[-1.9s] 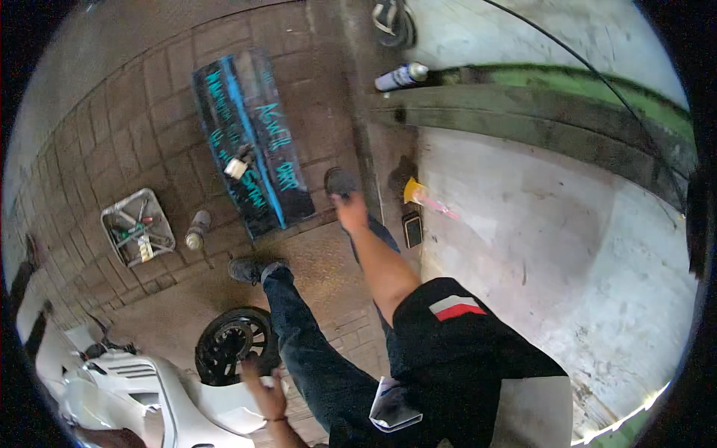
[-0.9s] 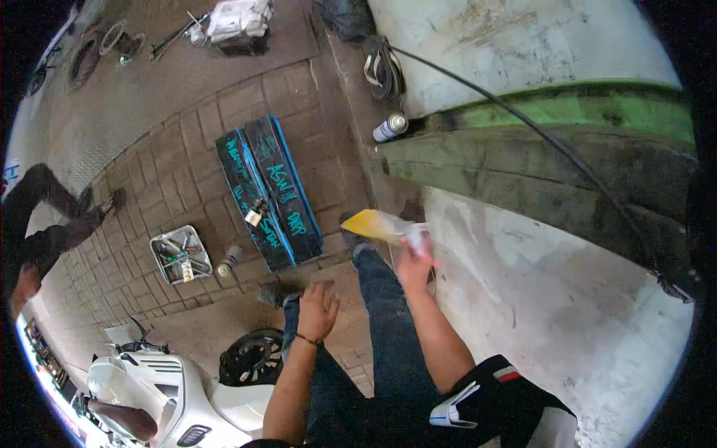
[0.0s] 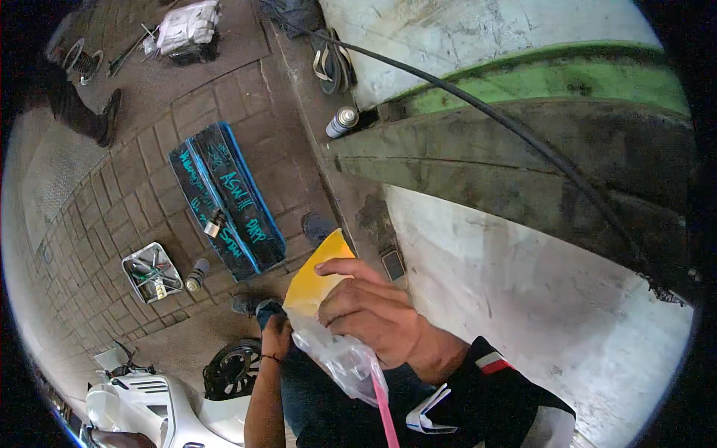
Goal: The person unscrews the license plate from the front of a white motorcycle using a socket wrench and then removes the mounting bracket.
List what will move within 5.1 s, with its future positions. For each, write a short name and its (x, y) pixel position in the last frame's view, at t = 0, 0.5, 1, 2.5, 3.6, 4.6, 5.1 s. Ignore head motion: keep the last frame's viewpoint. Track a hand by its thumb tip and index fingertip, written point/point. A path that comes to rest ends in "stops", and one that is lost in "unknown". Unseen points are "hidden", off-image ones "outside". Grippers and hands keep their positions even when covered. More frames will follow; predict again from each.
plastic bag of orange drink with pink straw: (323, 300) (337, 277) (332, 263) (384, 214) (357, 215) stops
blue and black metal toolbox with teal writing: (227, 202) (227, 202) (227, 202) (227, 202) (224, 206) (237, 203) (253, 189)
left hand: (289, 322)/(285, 317) (286, 334)/(280, 330) (289, 323)/(284, 320) (291, 321)/(288, 319) (224, 244)/(205, 231) (206, 245)/(198, 231) (207, 241)/(199, 230)
right hand: (341, 349)/(341, 330) (344, 360)/(338, 335) (341, 349)/(338, 326) (407, 220)/(402, 221) (325, 245)/(333, 235) (244, 218)/(257, 190) (292, 186)/(300, 182)

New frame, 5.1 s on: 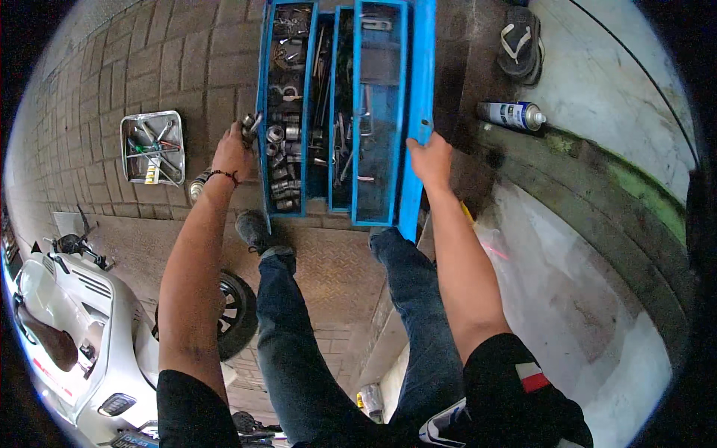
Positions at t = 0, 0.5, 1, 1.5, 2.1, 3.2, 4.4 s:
blue and black metal toolbox with teal writing: (342, 112) (346, 114) (309, 118) (285, 122) (266, 121) (303, 87) (251, 196)
screwdriver with yellow and black handle: hidden hidden hidden hidden hidden (431, 241) (182, 442)
left hand: (244, 148)/(240, 128) (272, 137)/(261, 125) (196, 141)/(194, 132) (180, 147)/(176, 137) (196, 147)/(189, 140) (326, 182)/(315, 156) (175, 430)/(173, 422)
right hand: (407, 139)/(418, 141) (421, 142)/(430, 140) (375, 144)/(386, 143) (337, 135)/(353, 127) (265, 85)/(267, 71) (421, 258)/(420, 232) (187, 447)/(177, 436)

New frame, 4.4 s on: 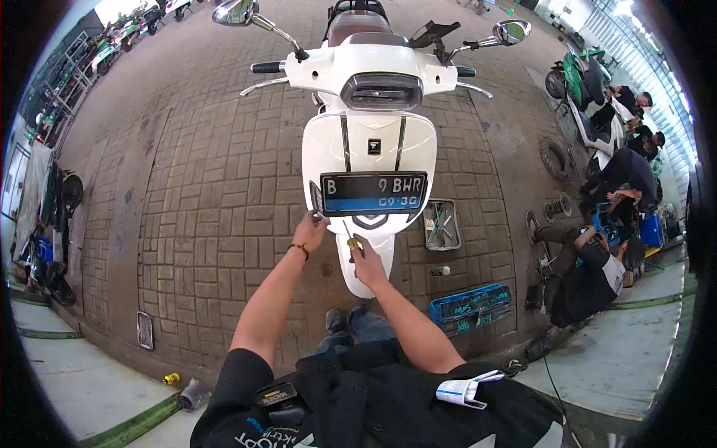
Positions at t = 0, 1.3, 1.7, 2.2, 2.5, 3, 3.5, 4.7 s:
screwdriver with yellow and black handle: (353, 243) (335, 238) (336, 243) (339, 242) (336, 235) (353, 246) (407, 241) (406, 229)
left hand: (324, 220)/(316, 214) (340, 216)/(330, 220) (340, 215)/(332, 219) (340, 216)/(333, 217) (340, 216)/(333, 216) (343, 222)/(340, 225) (356, 247)/(354, 245) (398, 203)/(412, 196)
right hand: (353, 249)/(355, 238) (335, 243)/(343, 237) (337, 249)/(344, 240) (340, 246)/(346, 238) (333, 242)/(341, 235) (351, 252)/(357, 242) (407, 245)/(413, 239) (405, 234)/(406, 226)

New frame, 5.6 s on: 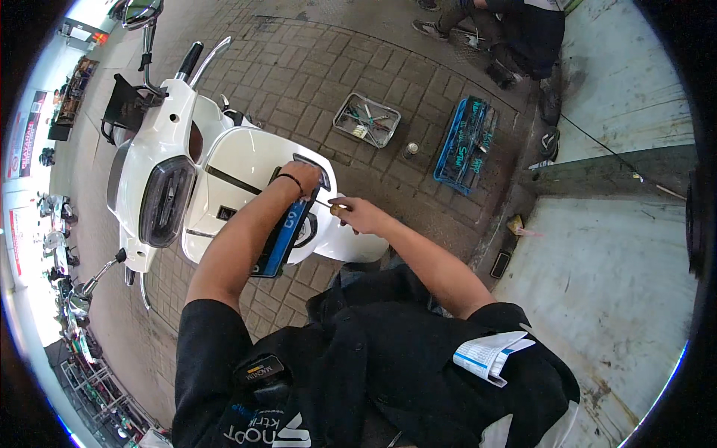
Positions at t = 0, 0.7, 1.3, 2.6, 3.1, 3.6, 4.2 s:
screwdriver with yellow and black handle: (336, 208) (341, 217) (355, 203) (325, 231) (324, 223) (321, 229) (339, 208)
left hand: (304, 196)/(310, 179) (303, 200)/(312, 182) (319, 192)/(314, 177) (295, 268)/(287, 265) (294, 269)/(286, 265) (292, 272)/(287, 272) (279, 276)/(277, 288)
right hand: (337, 211)/(330, 204) (341, 223)/(344, 212) (338, 210)/(341, 211) (315, 239)/(311, 232) (311, 215)/(312, 214) (309, 217)/(310, 216) (323, 203)/(327, 198)

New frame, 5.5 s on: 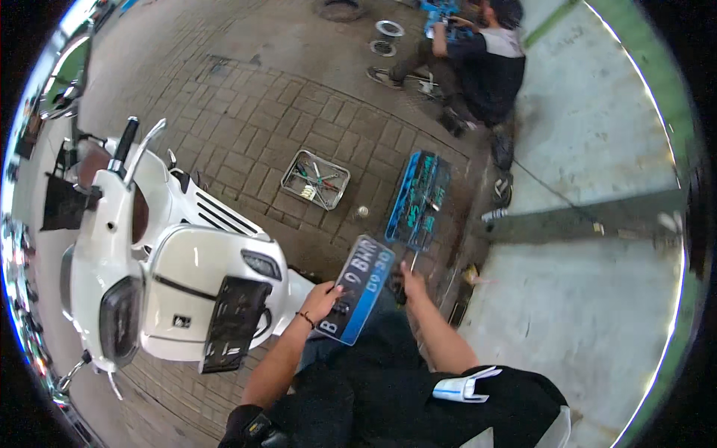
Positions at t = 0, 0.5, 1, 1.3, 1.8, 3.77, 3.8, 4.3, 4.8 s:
screwdriver with yellow and black handle: (407, 278) (393, 270) (400, 263) (394, 263) (383, 279) hidden hidden hidden hidden
black and blue license plate: (356, 289) (327, 203) (320, 174) stops
metal T-handle socket wrench: hidden (319, 191) (319, 191) (319, 191) (319, 191) (292, 185) (291, 182) (307, 154) (305, 328)
left hand: (339, 288)/(339, 291) (321, 210)/(321, 214) (332, 202)/(317, 206) (363, 264)/(356, 268) (313, 355)/(315, 356) (202, 253)/(184, 233) (202, 253)/(184, 233) (211, 268)/(187, 249) (241, 307)/(222, 275)
right hand: (401, 264)/(399, 271) (383, 268)/(385, 277) (392, 264)/(394, 272) (391, 266)/(390, 266) (379, 279)/(381, 280) (292, 192)/(297, 183) (293, 189)/(297, 180) (360, 127)/(352, 143) (387, 332)/(378, 344)

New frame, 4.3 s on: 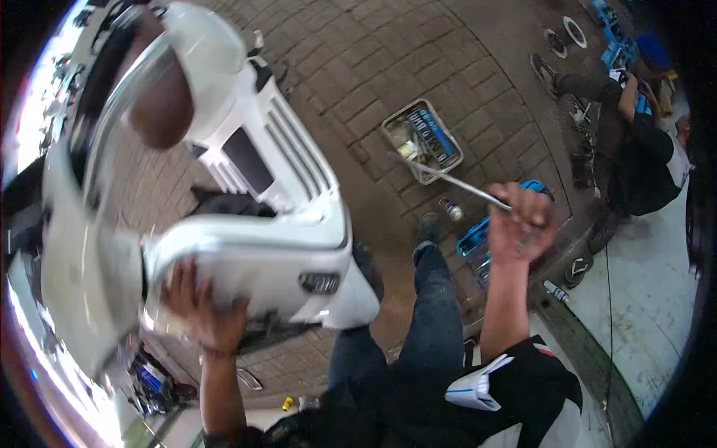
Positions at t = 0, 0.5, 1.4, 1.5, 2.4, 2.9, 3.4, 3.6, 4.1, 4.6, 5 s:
metal T-handle socket wrench: (470, 189) (345, 438) (316, 444) (323, 444) outside outside outside outside outside outside outside
left hand: (245, 291)/(209, 272) (272, 345)/(259, 306) (274, 315)/(280, 295) (274, 314)/(280, 295) (317, 411)/(331, 415) (328, 412)/(337, 409) (332, 410)/(346, 408) (327, 411)/(334, 410) (327, 406)/(334, 403) (330, 412)/(335, 411) (331, 411)/(339, 409)
right hand: (563, 208)/(539, 223) outside outside outside outside (338, 445)/(342, 443) outside/(351, 441) outside outside outside/(351, 443) (356, 444)/(353, 438)

